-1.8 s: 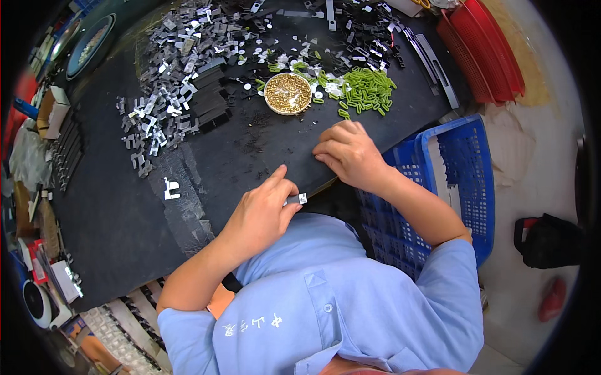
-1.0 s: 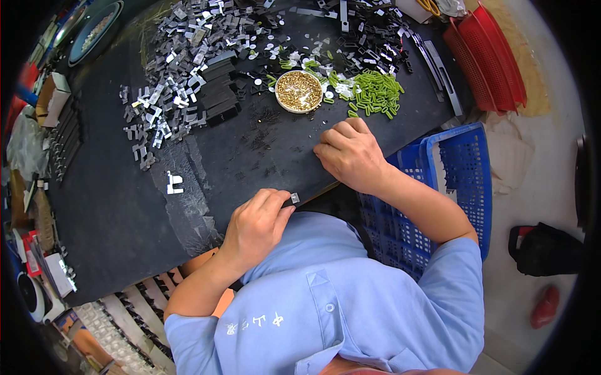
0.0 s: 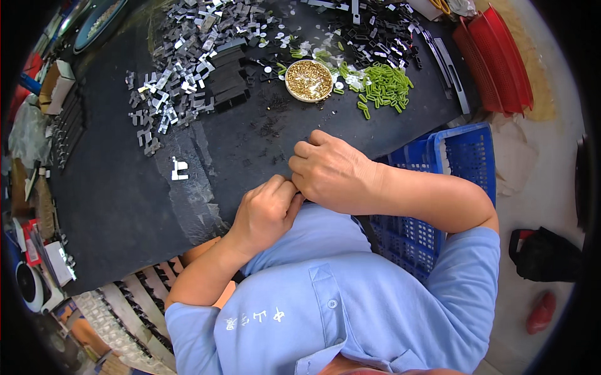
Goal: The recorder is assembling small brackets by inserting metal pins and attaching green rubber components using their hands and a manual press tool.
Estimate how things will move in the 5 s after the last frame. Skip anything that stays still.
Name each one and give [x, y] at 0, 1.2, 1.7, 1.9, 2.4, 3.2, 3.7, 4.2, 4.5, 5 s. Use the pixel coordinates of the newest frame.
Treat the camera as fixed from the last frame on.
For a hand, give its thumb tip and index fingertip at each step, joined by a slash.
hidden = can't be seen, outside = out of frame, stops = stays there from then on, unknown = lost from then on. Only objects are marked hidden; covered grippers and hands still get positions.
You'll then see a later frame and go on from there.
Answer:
small dark bracket with silver end: hidden [281, 196] [284, 190] [285, 188] [282, 185] [289, 155] [294, 154] [296, 152] [297, 151] [301, 163]
left hand: [297, 195]/[294, 189] [283, 202]/[279, 192] [288, 195]/[279, 188] [288, 193]/[277, 190] [284, 191]/[278, 180] [286, 164]/[286, 149] [289, 162]/[290, 145] [288, 153]/[295, 138] [287, 157]/[293, 145] [291, 171]/[283, 139]
right hand: [312, 191]/[312, 181] [312, 164]/[308, 156] [291, 182]/[290, 178] [296, 185]/[297, 181] [301, 177]/[298, 169] [307, 85]/[309, 81] [305, 87]/[305, 84] [302, 148]/[298, 142] [313, 149]/[309, 142] [329, 159]/[300, 153]

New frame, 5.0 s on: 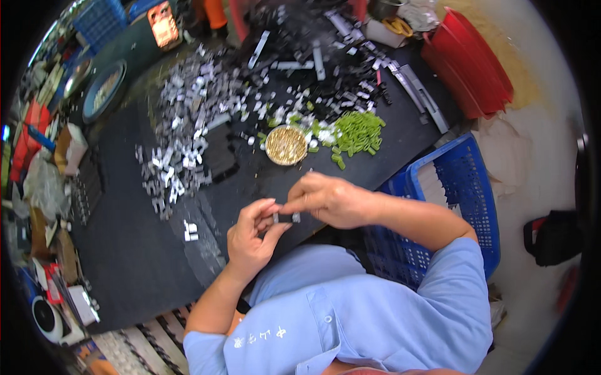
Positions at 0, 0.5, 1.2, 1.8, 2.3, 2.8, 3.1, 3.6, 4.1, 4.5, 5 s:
small dark bracket with silver end: [286, 217] [298, 226] [288, 207] [292, 218] [295, 219] [295, 229] [305, 226] [304, 236] [302, 246] [243, 235] [246, 232]
flat gray metal strip with hole: [318, 61] hidden hidden [309, 219] [310, 221] [308, 224] [342, 218] [369, 208] [337, 232] [278, 214] [290, 206]
small black plastic clip: hidden hidden hidden hidden hidden hidden hidden hidden hidden [321, 183] [321, 195]
left hand: [280, 225]/[268, 200] [296, 231]/[295, 217] [289, 216]/[289, 197] [292, 224]/[295, 208] [296, 224]/[297, 211] [295, 233]/[296, 221] [309, 230]/[310, 220] [339, 207]/[341, 196] [304, 248]/[307, 237] [250, 238]/[244, 228] [254, 233]/[249, 222]
right hand: [309, 211]/[283, 211] [319, 78]/[311, 76] [313, 217]/[299, 196] [315, 228]/[303, 203] [316, 230]/[306, 208] [311, 233]/[307, 217] [318, 101]/[304, 97] [339, 149]/[329, 133] [327, 196]/[329, 187] [329, 187]/[324, 178] [328, 200]/[314, 174]

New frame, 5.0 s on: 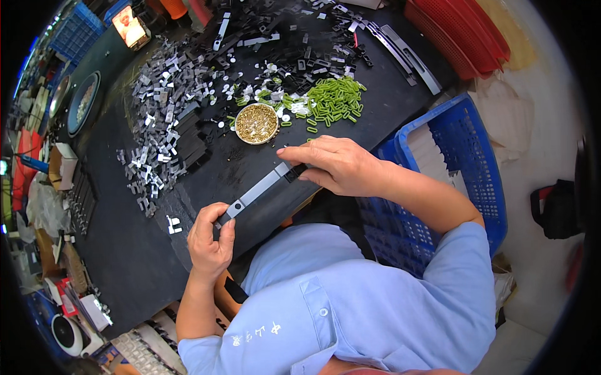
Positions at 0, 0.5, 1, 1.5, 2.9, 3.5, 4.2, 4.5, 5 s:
small dark bracket with silver end: [224, 218] [231, 220] [240, 223] [211, 236] [231, 257] [218, 237] [220, 240] [219, 240] [216, 235]
flat gray metal strip with hole: [259, 188] [276, 193] [279, 199] [250, 209] [245, 246] [230, 230] [231, 232] [230, 233] [229, 227]
small black plastic clip: [295, 172] [311, 174] [312, 179] [285, 184] hidden hidden hidden hidden hidden
long silver slotted housing: [391, 48] [391, 48] [380, 46] [344, 154] [298, 193] [289, 193] [283, 200] stops
left hand: [231, 219]/[224, 209] [234, 220]/[232, 210] [247, 223]/[242, 214] [218, 238]/[211, 228] [240, 258]/[230, 245] [225, 239]/[221, 232] [226, 239]/[223, 232] [226, 240]/[221, 232] [224, 238]/[221, 226]
right hand: [305, 177]/[281, 151] [309, 194]/[287, 160] [383, 66]/[395, 64] [368, 159]/[352, 132] [277, 233]/[243, 225] [290, 111]/[293, 110] [307, 196]/[295, 194] stops

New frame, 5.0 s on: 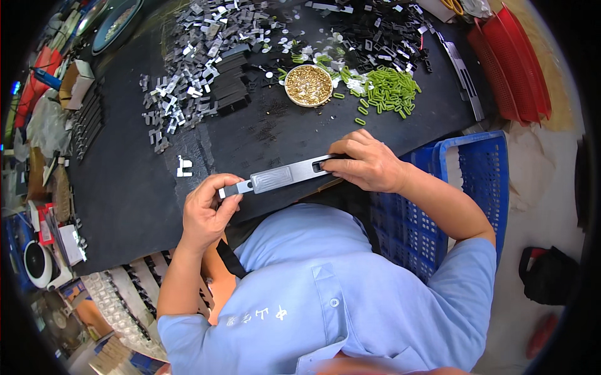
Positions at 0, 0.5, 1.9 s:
long silver slotted housing: [312, 169] [312, 168] [291, 174]
left hand: [236, 196]/[236, 183] [230, 196]/[230, 182] [239, 186]/[238, 170]
right hand: [339, 174]/[326, 167] [336, 175]/[326, 168] [342, 191]/[310, 176]

